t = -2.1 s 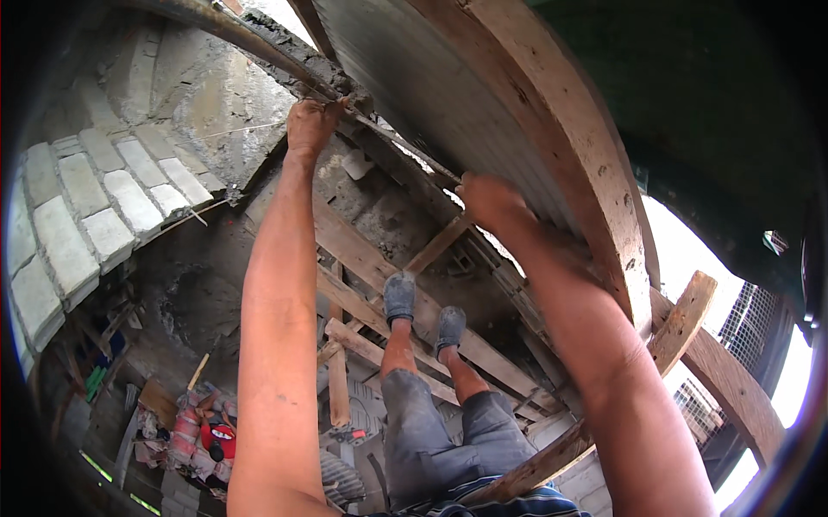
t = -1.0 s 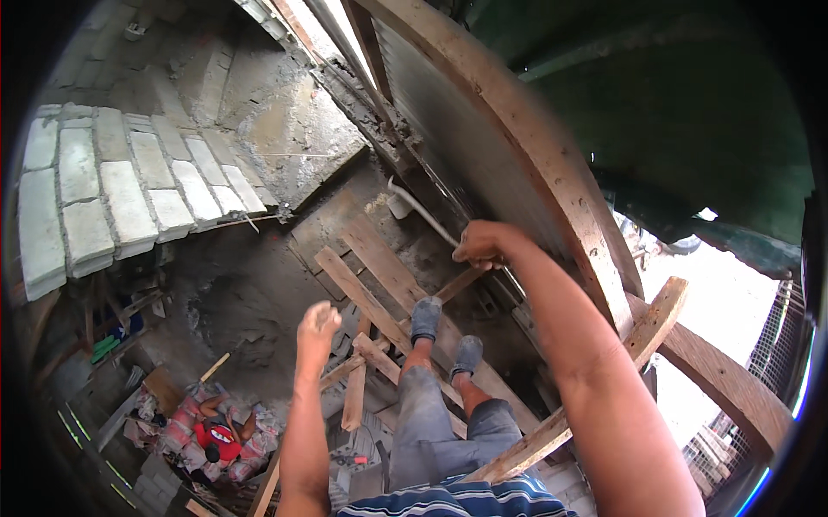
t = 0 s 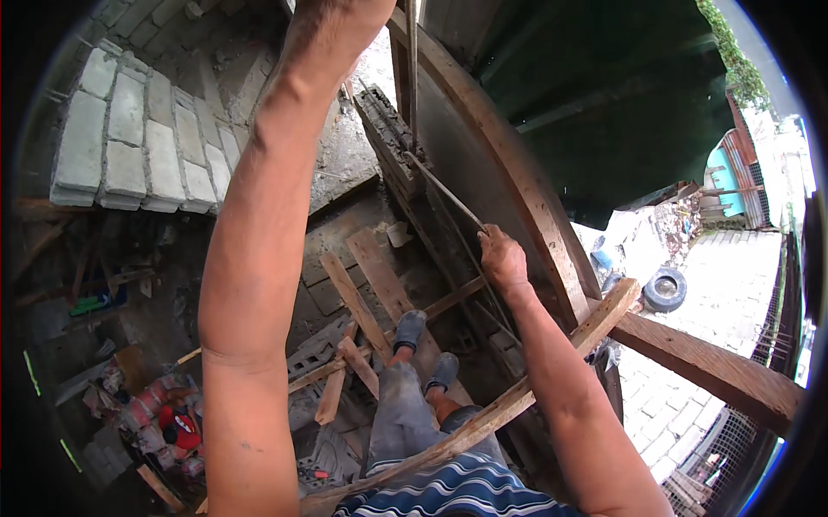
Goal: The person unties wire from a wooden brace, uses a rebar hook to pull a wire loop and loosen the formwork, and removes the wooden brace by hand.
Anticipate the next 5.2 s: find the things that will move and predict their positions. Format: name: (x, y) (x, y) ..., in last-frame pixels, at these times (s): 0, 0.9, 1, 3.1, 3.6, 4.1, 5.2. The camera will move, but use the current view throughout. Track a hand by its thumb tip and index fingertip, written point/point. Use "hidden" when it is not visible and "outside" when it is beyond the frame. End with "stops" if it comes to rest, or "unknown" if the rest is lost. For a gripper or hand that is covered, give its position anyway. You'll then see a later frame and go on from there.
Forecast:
hooked steel rebar tool: (453, 200) (450, 198) (451, 198) (429, 236) (444, 229) (453, 221) (433, 188)
long dark rebar rod: (413, 71) (416, 78) (417, 78) hidden hidden hidden (426, 107)
right hand: (482, 235)/(486, 228) (479, 227)/(480, 240) (478, 228)/(476, 244) (423, 258)/(421, 276) (444, 246)/(442, 265) (434, 253)/(433, 271) (433, 211)/(432, 224)

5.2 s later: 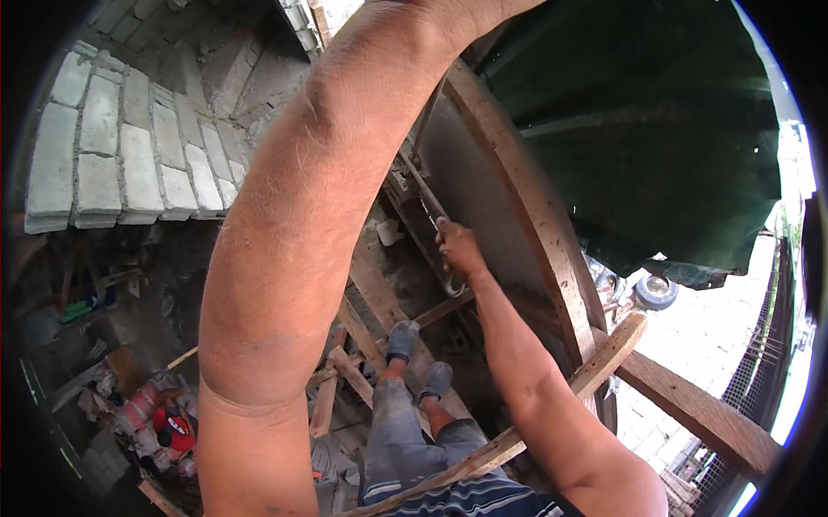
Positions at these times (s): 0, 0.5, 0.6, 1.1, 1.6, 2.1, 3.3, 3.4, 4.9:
hooked steel rebar tool: (431, 204) (403, 262) (406, 271) (429, 194) (453, 298) (452, 390) (455, 374) (449, 381) (436, 419)
long dark rebar rod: (427, 116) hidden hidden hidden (436, 78) (454, 35) outside outside (623, 21)
right hand: (431, 231)/(430, 245) (426, 272)/(435, 272) (439, 271)/(448, 267) (468, 174)/(467, 172) (507, 339)/(521, 330) (494, 432)/(500, 426) (505, 412)/(510, 409) (506, 415)/(511, 411) (504, 426)/(511, 423)

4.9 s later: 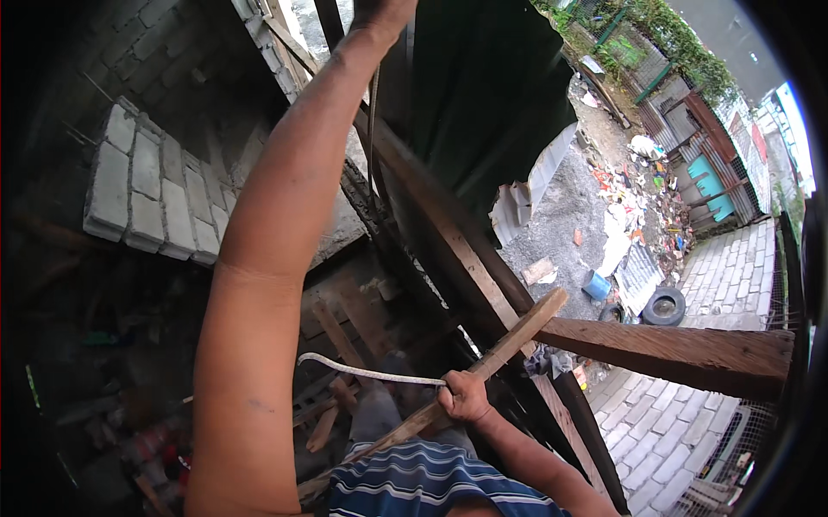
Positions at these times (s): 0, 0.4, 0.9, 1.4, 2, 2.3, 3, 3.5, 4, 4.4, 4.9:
hooked steel rebar tool: (382, 376) (377, 382) (377, 385) (381, 380) (388, 385) (378, 372) (377, 363) (378, 356) (387, 342) (393, 335) (371, 347)
long dark rebar rod: (373, 103) (364, 106) (373, 105) (353, 107) (344, 100) (340, 97) (326, 114) (339, 165) stops
left hand: outside outside outside outside outside outside outside (223, 136)/(208, 119) (287, 452)/(281, 449) (284, 449)/(282, 449) (286, 460)/(280, 454)
right hand: (441, 388)/(447, 387) (441, 392)/(447, 390) (441, 392)/(447, 390) (434, 391)/(448, 390) (433, 392)/(446, 390) (434, 385)/(448, 386) (431, 380)/(445, 381) (432, 377)/(444, 376) (425, 370)/(450, 368) (432, 360)/(450, 362) (423, 367)/(435, 364)

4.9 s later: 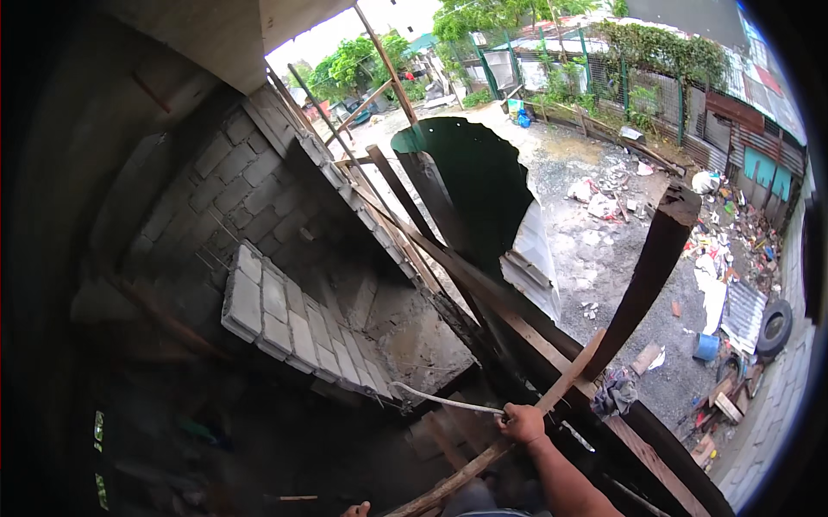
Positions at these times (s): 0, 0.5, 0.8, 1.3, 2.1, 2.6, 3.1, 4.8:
hooked steel rebar tool: (453, 403) (455, 406) (459, 401) (464, 394) (471, 391) (473, 390) (469, 390) (458, 408)
left hand: (368, 505)/(365, 506) (371, 514)/outside (374, 508)/(370, 516) stops

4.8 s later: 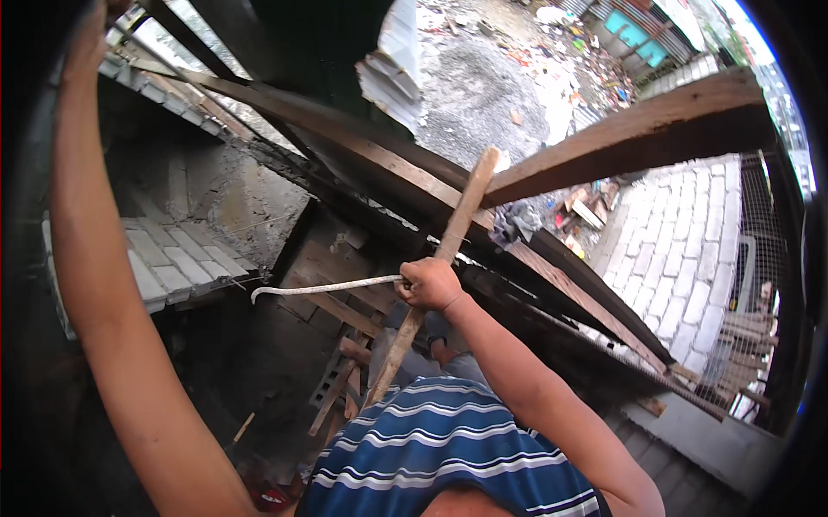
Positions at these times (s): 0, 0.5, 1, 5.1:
hooked steel rebar tool: (339, 286) (327, 276) (323, 266) hidden
right hand: (400, 285)/(411, 281) (390, 284)/(396, 276) (385, 281)/(392, 275) (681, 1)/outside

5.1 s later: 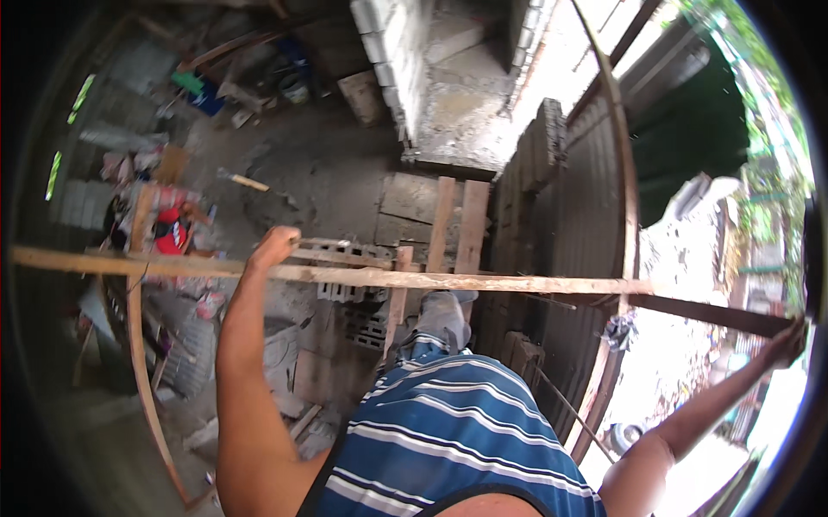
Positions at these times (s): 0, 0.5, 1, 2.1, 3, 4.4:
left hand: (294, 245)/(293, 242) (293, 255)/(302, 257) (321, 220)/(329, 211) (545, 251)/(564, 230) (562, 316)/(582, 294) (568, 289)/(581, 259)

